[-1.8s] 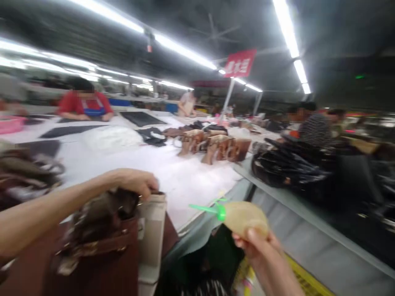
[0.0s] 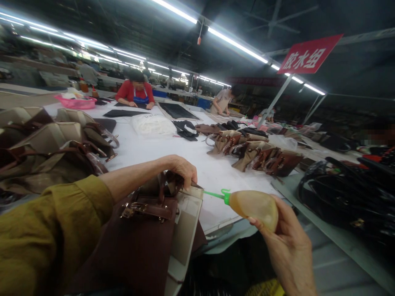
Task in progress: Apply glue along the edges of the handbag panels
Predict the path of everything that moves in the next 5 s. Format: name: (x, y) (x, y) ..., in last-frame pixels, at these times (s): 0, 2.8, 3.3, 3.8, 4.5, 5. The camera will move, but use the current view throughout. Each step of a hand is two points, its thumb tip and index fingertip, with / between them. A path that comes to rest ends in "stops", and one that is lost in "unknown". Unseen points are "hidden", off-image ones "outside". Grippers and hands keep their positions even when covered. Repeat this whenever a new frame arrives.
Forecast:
glue squeeze bottle with green nozzle: (252, 208) hidden hidden (250, 228) (239, 205) (226, 220)
brown leather handbag with khaki lining: (151, 238) hidden hidden hidden (157, 210) (159, 211)

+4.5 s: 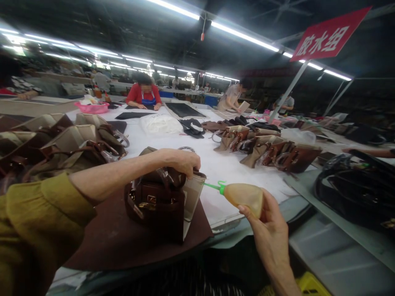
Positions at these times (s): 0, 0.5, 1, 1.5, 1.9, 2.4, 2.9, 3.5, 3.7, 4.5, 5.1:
glue squeeze bottle with green nozzle: (243, 198) (231, 213) (225, 222) (224, 228) (223, 233) (223, 236) (224, 234) (222, 241) (224, 244) (223, 242) (221, 261)
brown leather handbag with khaki lining: (163, 201) (164, 203) (164, 201) (157, 210) (150, 223) (138, 244) (136, 247) (131, 257) (129, 262) (129, 264) (128, 265)
left hand: (189, 177)/(190, 178) (188, 176)/(190, 177) (188, 177)/(189, 179) (187, 190)/(186, 191) (175, 211)/(180, 212) (167, 229)/(173, 227) (169, 220)/(171, 223) (168, 231)/(168, 232) (166, 234)/(167, 236) (164, 238)/(166, 239) (165, 237)/(166, 239)
right hand: (242, 204)/(254, 189) (230, 220)/(240, 204) (224, 228)/(232, 211) (224, 233)/(229, 217) (223, 238)/(228, 222) (223, 241)/(229, 224) (222, 239)/(229, 223) (221, 246)/(227, 231) (223, 247)/(226, 237) (221, 244)/(225, 236) (220, 260)/(220, 255)

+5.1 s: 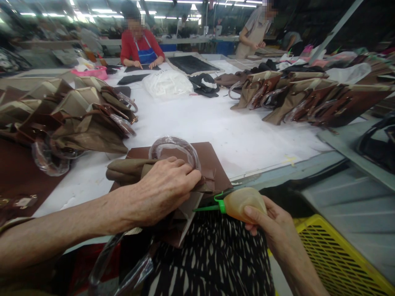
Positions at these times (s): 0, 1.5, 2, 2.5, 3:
glue squeeze bottle with green nozzle: (244, 206) (248, 234) (245, 234) (245, 238) (249, 232)
right hand: (244, 206)/(242, 201) (247, 236)/(244, 226) (246, 236)/(242, 229) (246, 234)/(241, 231) (250, 233)/(256, 219)

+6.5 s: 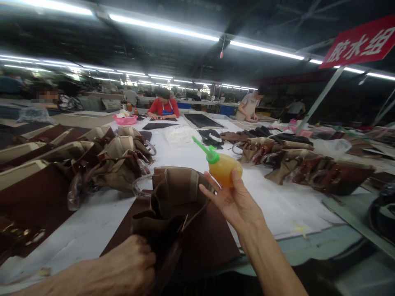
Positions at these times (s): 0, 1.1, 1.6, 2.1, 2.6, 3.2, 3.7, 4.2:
glue squeeze bottle with green nozzle: (225, 169) (216, 183) (217, 187) (231, 198) (228, 191) (238, 192) (302, 225) (285, 234)
brown leather handbag with khaki lining: (173, 222) (166, 225) (166, 223) (173, 231) (178, 228) (183, 229) (174, 234) (168, 255)
left hand: (149, 286)/(143, 293) (164, 193)/(156, 181) (176, 189)/(163, 186) (175, 190)/(164, 179) (181, 197)/(168, 186) (175, 186)/(180, 180) (196, 178)/(196, 181) (198, 208)/(202, 212)
right hand: (234, 168)/(225, 166) (222, 175)/(216, 168) (220, 185)/(216, 174) (237, 195)/(227, 183) (235, 188)/(227, 178) (248, 185)/(236, 179) (303, 231)/(299, 212) (285, 241)/(291, 221)

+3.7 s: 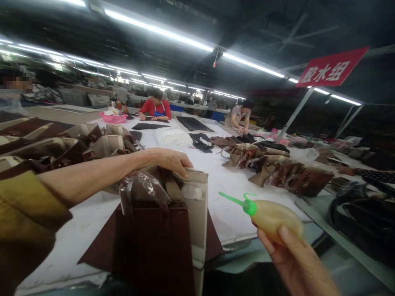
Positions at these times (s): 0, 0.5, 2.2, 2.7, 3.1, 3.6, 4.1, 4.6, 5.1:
glue squeeze bottle with green nozzle: (275, 220) (261, 229) (255, 232) (257, 238) (268, 241) (258, 235) (254, 226) (246, 236) (241, 257)
brown leather handbag with khaki lining: (162, 232) (154, 254) (151, 257) (156, 252) (159, 248) (164, 243) (158, 245) (158, 248) (159, 244)
left hand: (186, 179)/(186, 182) (186, 208)/(190, 212) (186, 211)/(188, 214) unknown
right hand: (275, 224)/(273, 209) (260, 234)/(267, 217) (254, 239)/(266, 221) (260, 260)/(266, 232) (275, 256)/(274, 233) (260, 239)/(266, 221) (254, 229)/(261, 215) (246, 239)/(253, 220) (241, 265)/(247, 240)

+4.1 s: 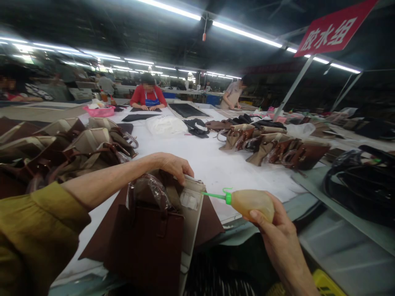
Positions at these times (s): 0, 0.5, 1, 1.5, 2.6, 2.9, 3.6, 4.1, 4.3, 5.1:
glue squeeze bottle with green nozzle: (252, 205) (244, 215) (240, 235) (241, 233) (236, 249) (237, 255) (244, 218) (234, 204) (228, 202) (228, 209)
brown leather handbag with khaki lining: (154, 234) (155, 237) (156, 233) (155, 234) (155, 234) (158, 218) (164, 192) (169, 197) (168, 197) (161, 221)
right hand: (252, 208)/(259, 193) (244, 218)/(251, 199) (240, 242)/(246, 218) (241, 241)/(251, 217) (238, 258)/(243, 231) (244, 270)/(242, 234) (249, 222)/(249, 208) (235, 206)/(242, 194) (229, 205)/(236, 192) (228, 211)/(233, 199)

